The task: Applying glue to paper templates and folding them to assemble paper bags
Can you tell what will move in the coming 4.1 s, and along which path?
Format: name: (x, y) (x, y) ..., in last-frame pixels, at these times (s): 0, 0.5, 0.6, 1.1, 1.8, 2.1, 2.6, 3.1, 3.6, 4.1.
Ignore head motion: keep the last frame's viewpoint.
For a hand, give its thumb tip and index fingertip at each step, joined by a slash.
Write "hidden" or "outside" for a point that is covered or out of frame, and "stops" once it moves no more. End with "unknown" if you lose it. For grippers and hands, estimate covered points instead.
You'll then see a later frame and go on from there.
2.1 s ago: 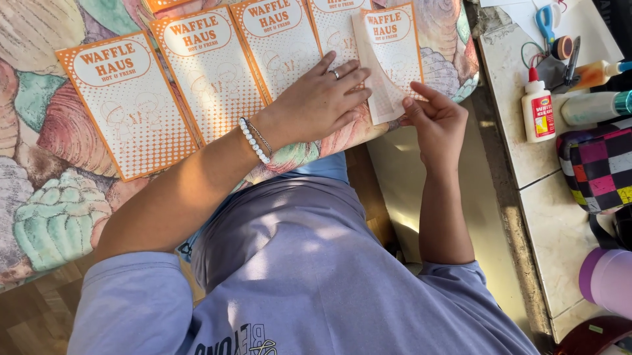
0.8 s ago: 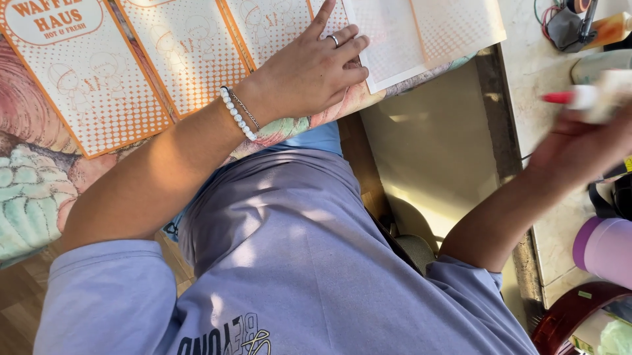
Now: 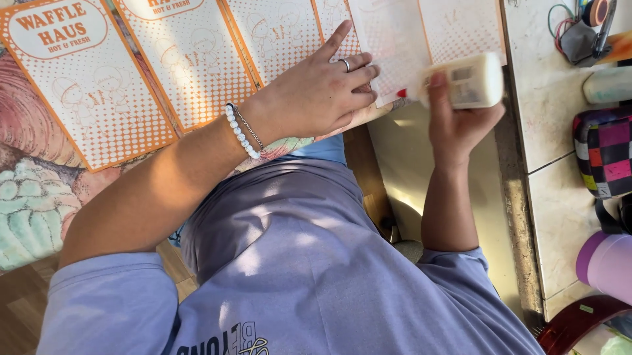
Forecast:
orange and white paper bag template: (427, 35) (410, 46) (418, 42) (442, 45) (435, 41) (438, 44) (438, 45) (437, 47) (435, 49) (424, 47)
white glue bottle with red tip: (462, 83) (471, 82) (492, 77) (486, 106) (473, 91) (478, 82) (478, 84) (485, 82) (530, 84) (548, 119)
left hand: (366, 108)/(364, 95) (369, 107)/(361, 97) (373, 96)/(363, 92) (395, 78)/(433, 51) (397, 76)/(433, 51) (399, 76)/(433, 51) (399, 76)/(433, 50) (402, 75)/(434, 49) (394, 75)/(439, 36) (385, 52)/(395, 14)
right hand: (438, 72)/(442, 79) (452, 70)/(457, 74) (473, 67)/(483, 69) (469, 98)/(495, 93) (454, 81)/(462, 90) (463, 73)/(470, 78) (462, 75)/(474, 80) (472, 74)/(491, 75) (518, 74)/(536, 78) (542, 108)/(542, 114)

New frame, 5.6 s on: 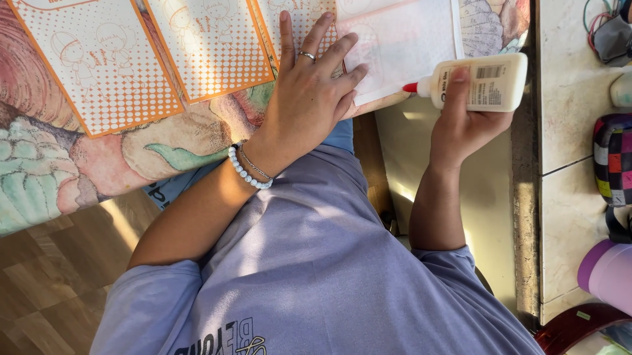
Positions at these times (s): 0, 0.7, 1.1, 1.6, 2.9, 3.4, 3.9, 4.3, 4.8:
orange and white paper bag template: (397, 35) (396, 23) (398, 28) (400, 25) (394, 16) (426, 49) (432, 50) (438, 52) (346, 82)
white glue bottle with red tip: (476, 83) (483, 78) (530, 70) (536, 67) (574, 122) stops
left hand: (356, 90)/(365, 71) (356, 90)/(365, 73) (356, 89)/(365, 73) (355, 91)/(365, 72) outside (437, 27)/outside unknown
right hand: (459, 68)/(468, 69) (468, 65)/(488, 61) (521, 55)/(528, 57) (530, 54)/(553, 51) (581, 124)/(593, 131) outside (595, 111)/(628, 111) (463, 45)/(549, 11) (396, 50)/outside

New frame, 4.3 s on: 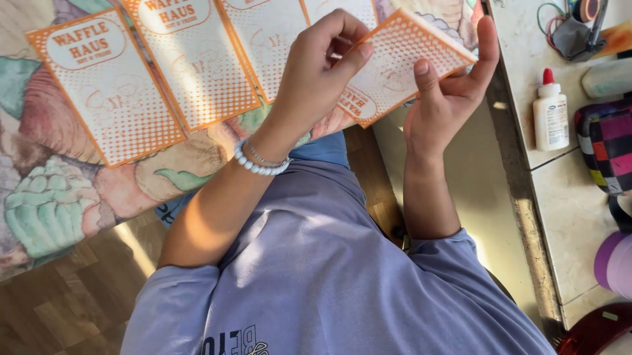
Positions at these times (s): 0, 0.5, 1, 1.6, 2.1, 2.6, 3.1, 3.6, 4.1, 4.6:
orange and white paper bag template: (395, 69) (310, 100) (285, 129) (242, 149) (266, 148) (250, 126) (272, 117) (270, 119) (271, 139) (273, 144)
left hand: (371, 46)/(367, 44) (272, 84)/(270, 76) (231, 112)/(224, 106) (222, 136)/(230, 132) (232, 131)/(236, 133) (181, 148)/(162, 87) (201, 115)/(198, 111) (200, 114)/(195, 108) (233, 146)/(229, 125) (273, 176)/(263, 134)
right hand: (418, 61)/(488, 24) (352, 71)/(444, 8) (331, 88)/(391, 24) (256, 157)/(271, 111) (308, 106)/(321, 89) (298, 123)/(300, 44) (326, 74)/(363, 23) (328, 72)/(359, 32) (315, 84)/(310, 86) (266, 163)/(256, 113)

